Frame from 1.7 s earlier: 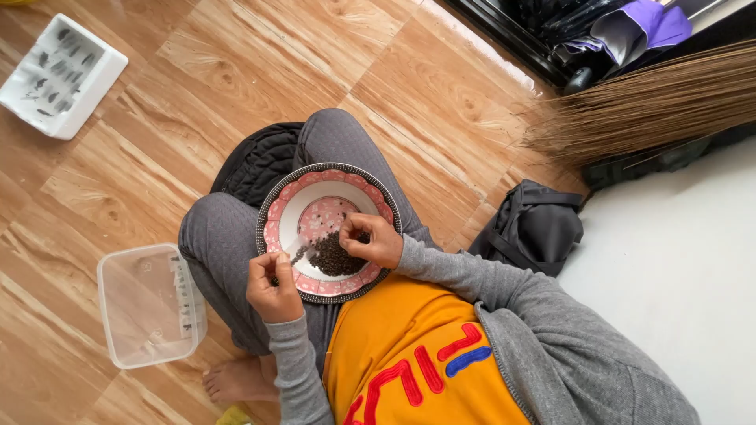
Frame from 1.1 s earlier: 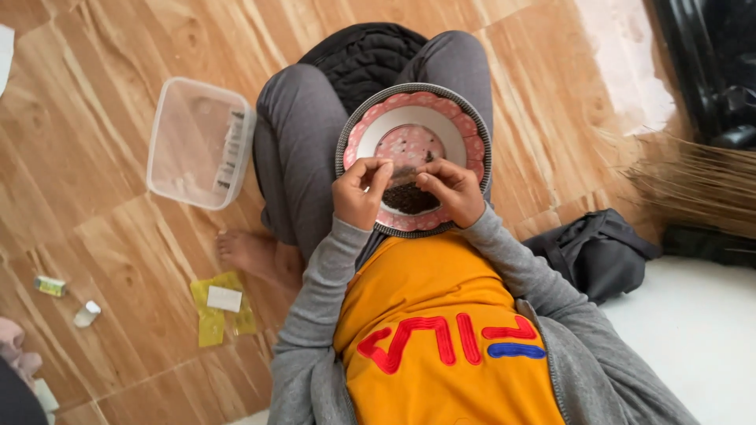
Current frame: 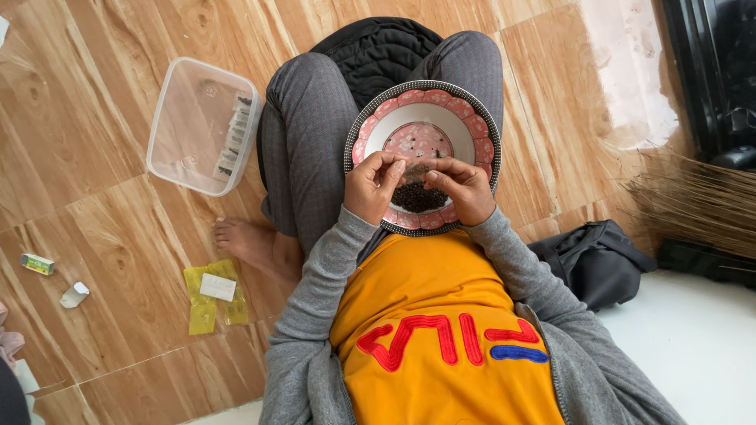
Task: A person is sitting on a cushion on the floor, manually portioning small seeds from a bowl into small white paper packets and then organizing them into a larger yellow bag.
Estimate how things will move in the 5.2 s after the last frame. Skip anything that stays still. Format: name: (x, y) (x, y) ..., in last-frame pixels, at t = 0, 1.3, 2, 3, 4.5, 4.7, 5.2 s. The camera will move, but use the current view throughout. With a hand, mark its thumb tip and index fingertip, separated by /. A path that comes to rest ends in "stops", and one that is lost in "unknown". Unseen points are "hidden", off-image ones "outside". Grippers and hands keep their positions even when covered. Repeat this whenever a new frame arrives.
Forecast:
left hand: (401, 162)/(404, 159) (414, 176)/(419, 158) (414, 181)/(421, 160) (416, 179)/(410, 148) (417, 176)/(395, 146) (416, 177)/(395, 146) (409, 168)/(401, 147)
right hand: (429, 174)/(425, 162) (416, 180)/(417, 170) (417, 181)/(422, 175) (423, 177)/(423, 175) (422, 179)/(424, 185) (423, 179)/(421, 183) (440, 165)/(437, 150)

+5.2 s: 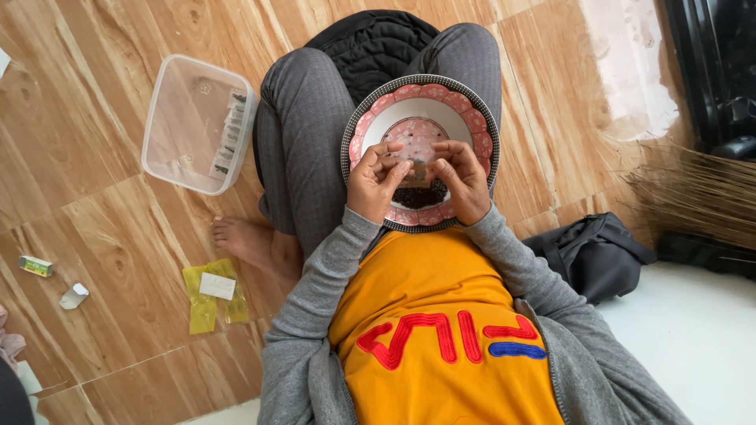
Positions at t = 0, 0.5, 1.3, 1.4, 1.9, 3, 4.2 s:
small clear seed packet: (415, 172) (417, 167) (430, 162) (431, 165) (428, 164) (422, 170) (423, 169)
left hand: (407, 164)/(399, 143) (408, 162)/(409, 143) (424, 166)/(423, 158) (425, 168)/(424, 161) (419, 168)/(421, 155) (405, 165)/(405, 163) (412, 167)/(411, 163)
right hand: (438, 161)/(435, 146) (440, 156)/(433, 142) (434, 168)/(434, 164) (435, 169)/(435, 170) (436, 168)/(438, 171) (437, 171)/(438, 161) (432, 169)/(433, 173)

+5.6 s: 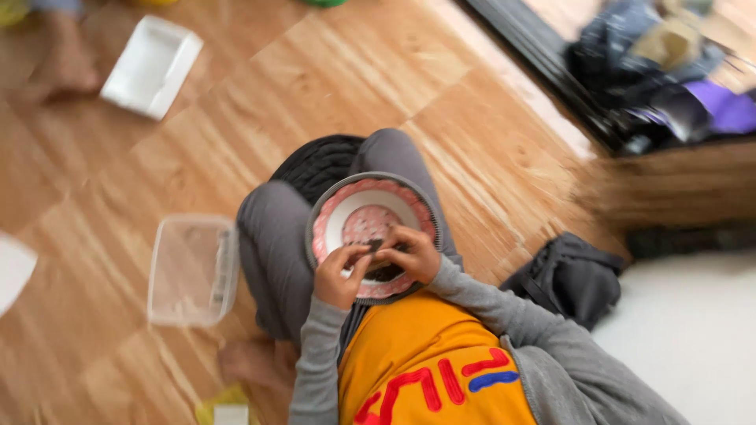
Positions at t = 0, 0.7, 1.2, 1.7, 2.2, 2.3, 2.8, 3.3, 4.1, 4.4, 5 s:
small clear seed packet: (373, 247) (171, 276) (164, 284) (183, 262) (208, 242) (212, 239) (223, 233) (227, 232) (224, 233) (217, 231) (217, 233)
left hand: (370, 255)/(367, 250) (186, 277)/(179, 275) (174, 282)/(173, 281) (191, 265)/(187, 258) (222, 236)/(217, 238) (225, 232)/(220, 235) (226, 234)/(233, 234) (224, 239)/(215, 235) (229, 233)/(218, 230) (235, 232)/(215, 228) (220, 228)/(221, 231)
right hand: (374, 253)/(379, 250) (382, 242)/(387, 244) (382, 240)/(386, 241) (379, 246)/(383, 248) (382, 249)/(383, 249) (382, 251)/(384, 252) (385, 251)/(389, 251) (387, 252)/(389, 252) (368, 259)/(369, 259) (365, 217)/(363, 219) (360, 182)/(359, 184)

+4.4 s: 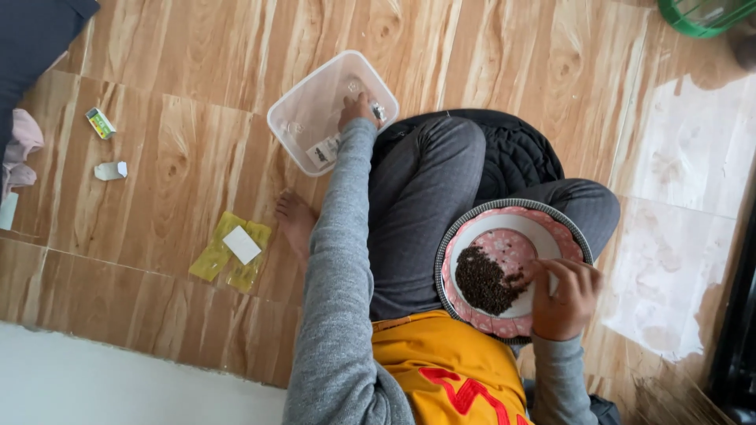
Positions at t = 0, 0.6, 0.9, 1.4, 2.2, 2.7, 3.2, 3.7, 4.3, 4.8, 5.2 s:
pink and white patterned bowl: (514, 270) (508, 255) (507, 254) (508, 253) (508, 254) (506, 255) (507, 256) (507, 258) (508, 261) (510, 271) (511, 272)
small clear seed packet: (377, 111) (375, 113) (332, 100) hidden hidden (305, 142) stops
left hand: (380, 122)/(369, 102) (373, 106)/(369, 109) (323, 93)/(323, 94) (303, 106)/(307, 111) (307, 112)/(308, 112) (357, 108)/(359, 110) (359, 109)/(364, 109) (374, 123)/(368, 110) (417, 128)/(420, 114) (424, 116)/(429, 115) (373, 162)/(375, 185)
right hand: (540, 258)/(542, 260) (557, 220)/(560, 224) (556, 219)/(560, 224) (553, 219)/(558, 224) (551, 220)/(556, 223) (547, 220)/(554, 223) (548, 221)/(553, 223) (547, 223)/(552, 225) (548, 225)/(551, 227) (542, 237)/(545, 242) (538, 245)/(543, 248)

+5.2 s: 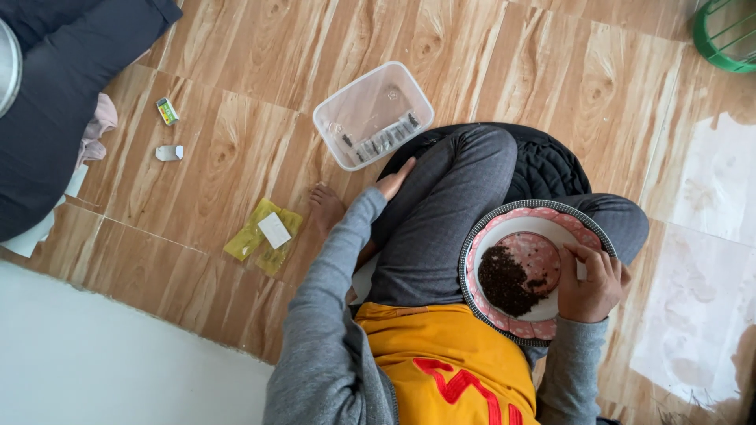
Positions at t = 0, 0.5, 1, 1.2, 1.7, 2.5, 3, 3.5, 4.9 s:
left hand: (412, 156)/(409, 183) (389, 200)/(393, 191) (364, 243)/(361, 227) (367, 239)/(360, 222) (358, 237)/(357, 225) (493, 232)/(490, 201) (483, 237)/(493, 208) (507, 228)/(524, 197) (547, 239)/(560, 221)
right hand: (566, 246)/(571, 249) (562, 250)/(568, 252) (559, 246)/(564, 246) (552, 246)/(564, 250) (579, 241)/(580, 242) (534, 251)/(554, 236) (527, 250)/(548, 238) (524, 247)/(536, 258) (540, 258)/(545, 260)

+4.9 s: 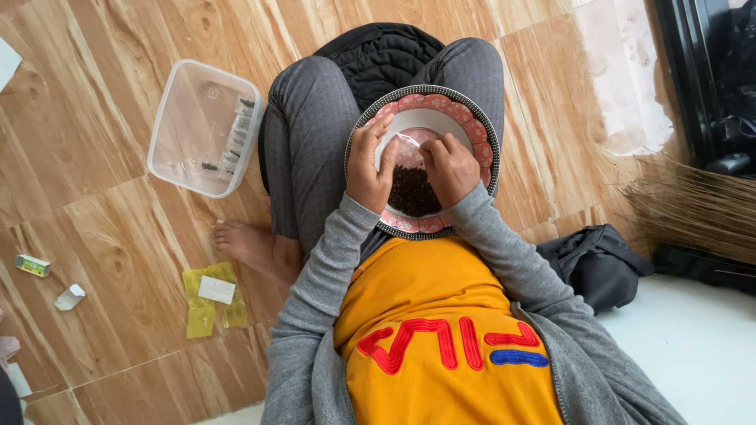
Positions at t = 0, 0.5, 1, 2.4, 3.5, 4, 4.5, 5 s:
small clear seed packet: (408, 144) (414, 154) (423, 161) (423, 158) (426, 174) (399, 173) (414, 174) (421, 183)
left hand: (394, 139)/(392, 114) (410, 153)/(397, 129) (411, 154)/(412, 151) (423, 167)/(411, 131) (433, 175)/(432, 147) (412, 165)/(397, 137) (416, 186)/(418, 153) (424, 200)/(427, 161)
right hand: (423, 149)/(427, 148) (425, 159)/(424, 158) (453, 149)/(445, 148) (435, 161)/(433, 165) (444, 183)/(445, 173) (435, 201)/(439, 198) (427, 201)/(430, 200) (439, 187)/(438, 185)

